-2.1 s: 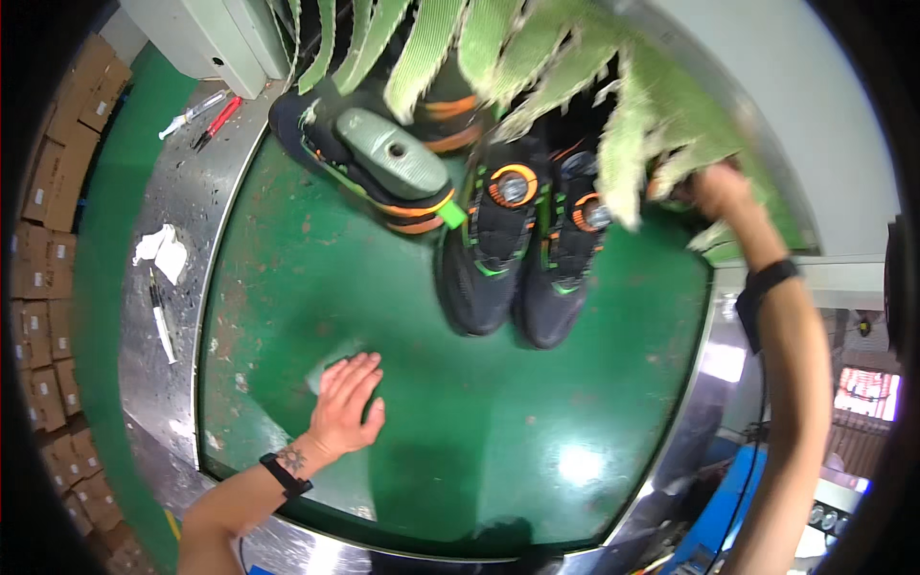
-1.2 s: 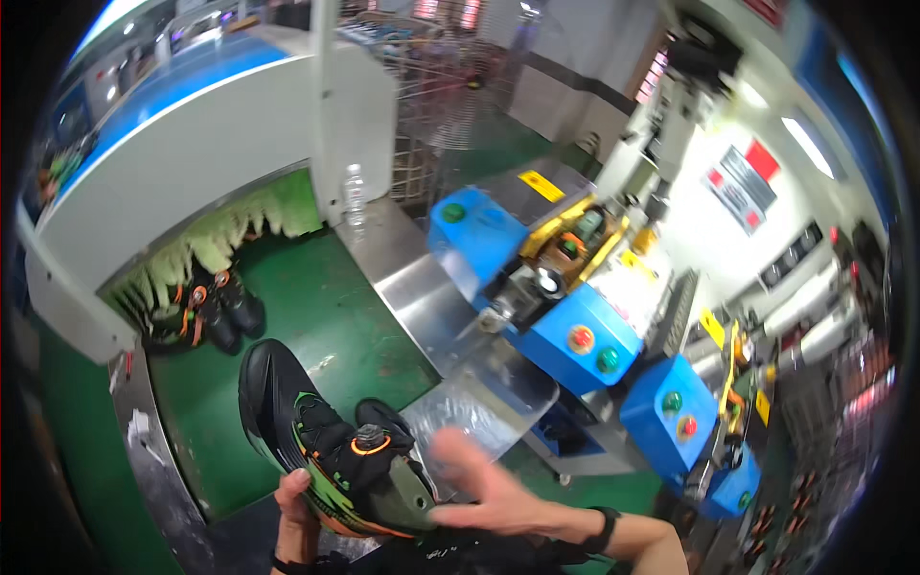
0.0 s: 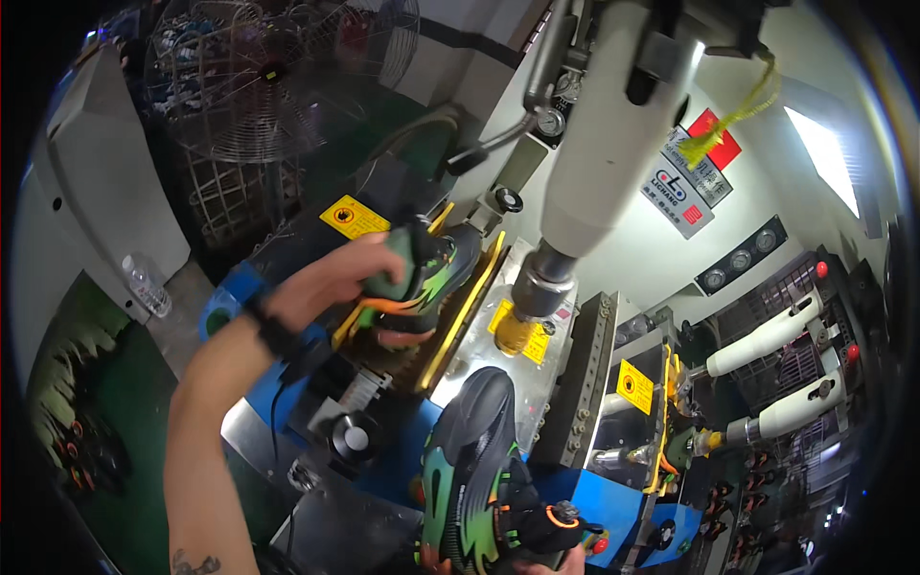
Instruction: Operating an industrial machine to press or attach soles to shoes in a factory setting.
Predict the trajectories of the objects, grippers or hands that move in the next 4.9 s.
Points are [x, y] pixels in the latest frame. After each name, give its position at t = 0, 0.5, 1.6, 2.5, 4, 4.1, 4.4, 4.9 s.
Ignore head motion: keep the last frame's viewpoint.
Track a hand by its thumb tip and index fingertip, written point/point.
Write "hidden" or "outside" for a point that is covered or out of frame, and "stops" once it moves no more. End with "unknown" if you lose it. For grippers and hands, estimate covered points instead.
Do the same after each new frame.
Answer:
black and green sneaker on a last: [486, 482] [427, 311] [425, 302] stops
black and green sneaker on a last: [421, 280] [160, 418] [291, 526] [308, 555] [308, 555] [308, 555] [311, 537] outside
left hand: [394, 286]/[409, 263] [161, 492]/[147, 480] [324, 548]/[290, 518] [323, 490]/[299, 462] [308, 480]/[277, 448] [305, 485]/[271, 452] outside/[285, 532] outside
right hand: [525, 562]/[533, 532] [467, 306]/[465, 300] [314, 385]/[339, 333] [381, 330]/[423, 305] [295, 438]/[300, 383] [296, 451]/[299, 395] [463, 532]/[481, 493] outside/[462, 564]

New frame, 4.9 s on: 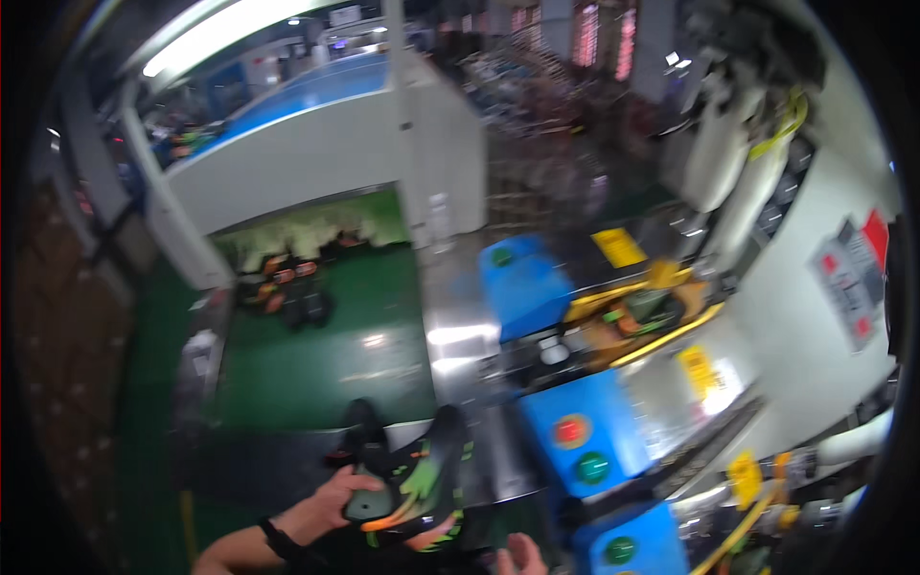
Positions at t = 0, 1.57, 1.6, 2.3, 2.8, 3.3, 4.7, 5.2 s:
black and green sneaker on a last: [364, 438] outside outside hidden hidden hidden hidden hidden
black sneaker with orange dial: [292, 299] [292, 299] [292, 299] [292, 299] [292, 299] [319, 306] [298, 445] [239, 434]
black sneaker with orange dial: [315, 296] [315, 296] [315, 296] [315, 296] [315, 296] [338, 297] [325, 445] [325, 445]
left hand: [376, 485]/[380, 468] outside outside outside [280, 385]/[281, 370] [259, 378]/[254, 364] [272, 476]/[276, 474] [227, 421]/[246, 418]

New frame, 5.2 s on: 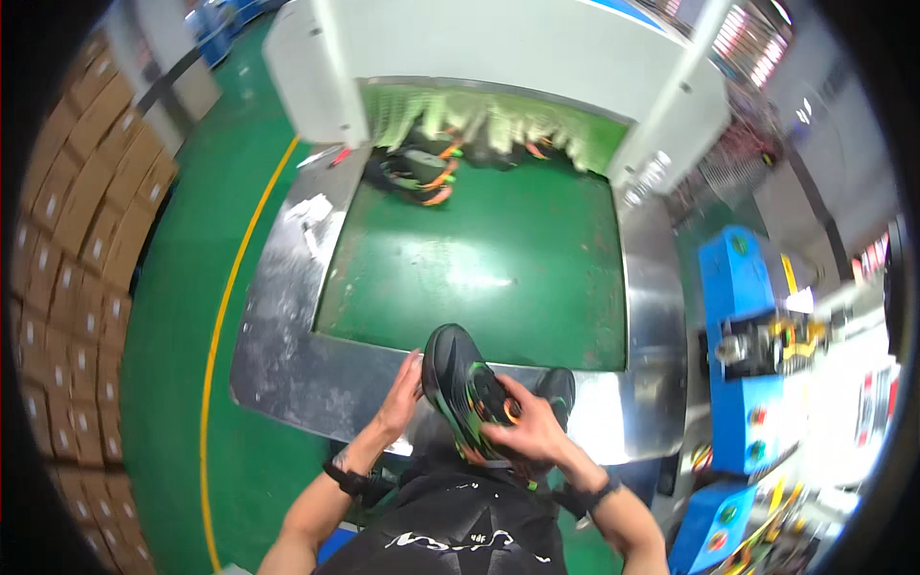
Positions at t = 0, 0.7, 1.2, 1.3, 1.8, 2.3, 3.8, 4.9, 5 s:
black sneaker with orange dial: [471, 400] [490, 510] [456, 400] [481, 409] [481, 409] hidden hidden hidden hidden
black sneaker with orange dial: [553, 400] [553, 400] [553, 400] [553, 400] [556, 421] [510, 441] [512, 437] [498, 449] [502, 451]
left hand: [415, 363]/[425, 351] [423, 489]/[434, 404] [448, 417]/[444, 387] [452, 428]/[451, 399] [472, 385]/[467, 348] [484, 392]/[492, 350] [494, 406]/[454, 341] [481, 452]/[458, 361] [487, 457]/[453, 371]
right hand: [487, 428]/[500, 381] [528, 528]/[523, 476] [440, 421]/[449, 383] [478, 411]/[503, 366] [568, 457]/[581, 394] [550, 495]/[536, 424] [536, 500]/[548, 407] [536, 524]/[547, 425] [540, 526]/[553, 430]

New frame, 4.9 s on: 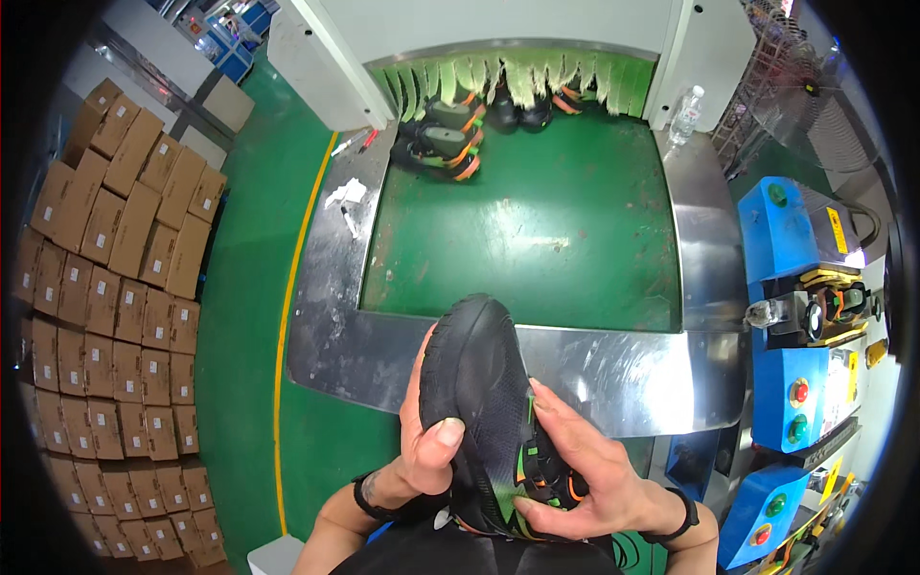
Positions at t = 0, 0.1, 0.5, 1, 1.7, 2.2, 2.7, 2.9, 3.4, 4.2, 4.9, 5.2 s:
black sneaker with orange dial: [492, 420] [493, 426] [495, 421] [522, 430] [534, 425] [531, 431] [538, 426] [545, 430] [562, 439] [567, 420] [510, 398] [497, 417]
left hand: [460, 423]/[459, 328] [469, 429]/[455, 338] [448, 404]/[461, 319] [469, 414]/[487, 330] [453, 394]/[482, 322] [467, 416]/[487, 343] [482, 389]/[496, 333] [482, 416]/[498, 333] [498, 452]/[498, 355] [505, 428]/[499, 341] [428, 415]/[471, 324] [441, 424]/[496, 332]
right hand: [525, 502]/[535, 399] [528, 505]/[540, 406] [541, 491]/[551, 364] [498, 431]/[526, 311] [507, 415]/[512, 301] [511, 423]/[516, 316] [514, 394]/[521, 315] [524, 411]/[530, 313] [527, 463]/[543, 329] [531, 443]/[549, 320] [506, 444]/[516, 336] [509, 453]/[518, 356]

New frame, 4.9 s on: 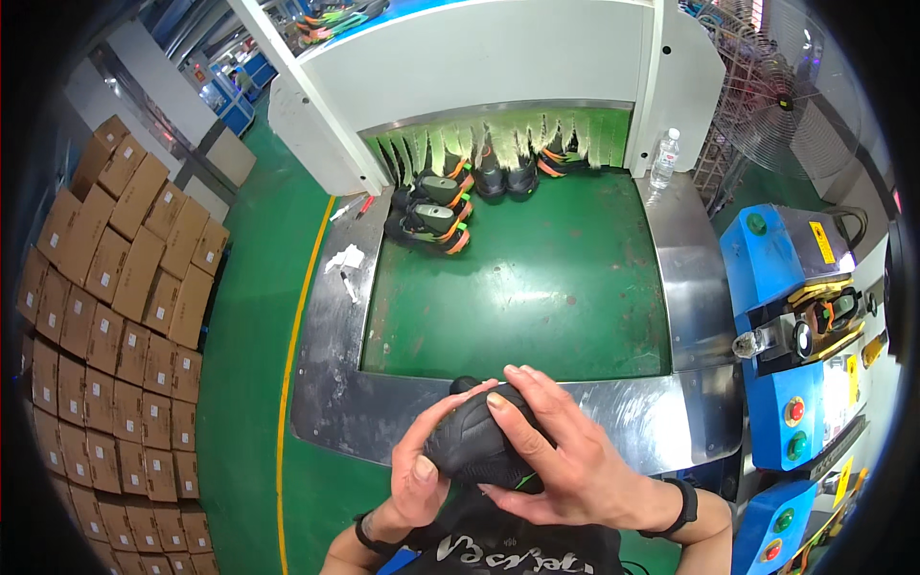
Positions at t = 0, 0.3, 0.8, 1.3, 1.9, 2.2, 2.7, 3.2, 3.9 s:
black sneaker with orange dial: [464, 385] [464, 385] [464, 385] [464, 385] [470, 407] [479, 431] [502, 412] [541, 504] [487, 536]
black sneaker with orange dial: [486, 443] [479, 454] [505, 449] [592, 411] [584, 411] [577, 404] [572, 482] outside hidden
left hand: [422, 460]/[460, 385] [432, 466]/[480, 391] [498, 450]/[506, 395] [521, 496]/[521, 468] [470, 474]/[469, 460] [451, 481]/[449, 468] [445, 443]/[450, 405] [457, 510]/[509, 465] [381, 517]/[394, 474]
right hand: [495, 486]/[495, 394] [498, 494]/[497, 410] [514, 483]/[521, 399] [568, 378]/[599, 358] [590, 470]/[606, 443] [581, 460]/[594, 437] [553, 510]/[568, 505] outside outside/[536, 546]

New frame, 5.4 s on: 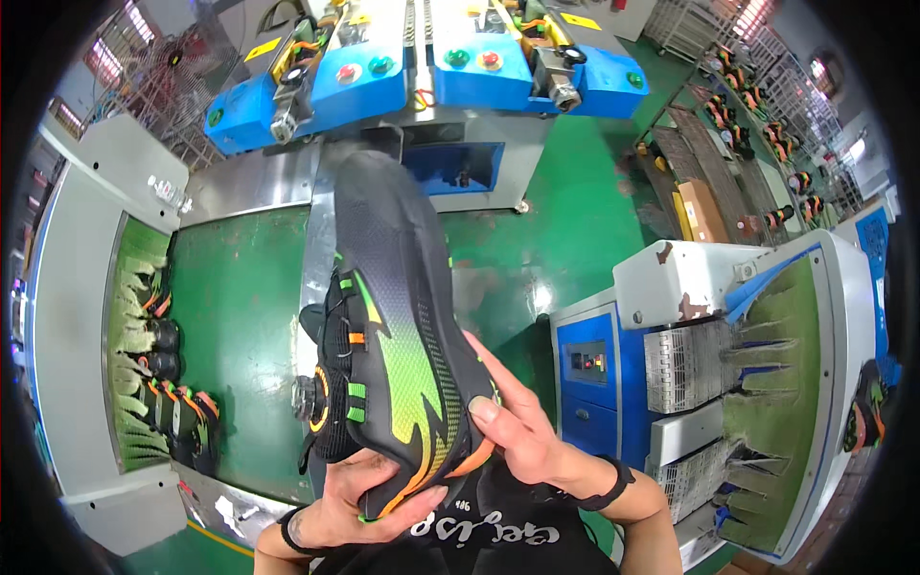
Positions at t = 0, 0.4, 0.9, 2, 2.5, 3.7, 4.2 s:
black sneaker with orange dial: [395, 338] [369, 352] [371, 358] [259, 419] [357, 336] [729, 349] hidden
black sneaker with orange dial: hidden hidden hidden [355, 344] [515, 382] [731, 471] hidden
left hand: [439, 488]/[436, 466] [433, 480]/[422, 458] [429, 499]/[413, 467] [272, 446]/[259, 434] [339, 450]/[308, 367] [688, 379]/[712, 362] [437, 362]/[441, 342]
right hand: [475, 406]/[459, 334] [451, 394]/[442, 330] [470, 406]/[440, 337] [394, 394]/[388, 374] [533, 435]/[548, 399] [703, 475]/[727, 480] [255, 574]/[170, 518]

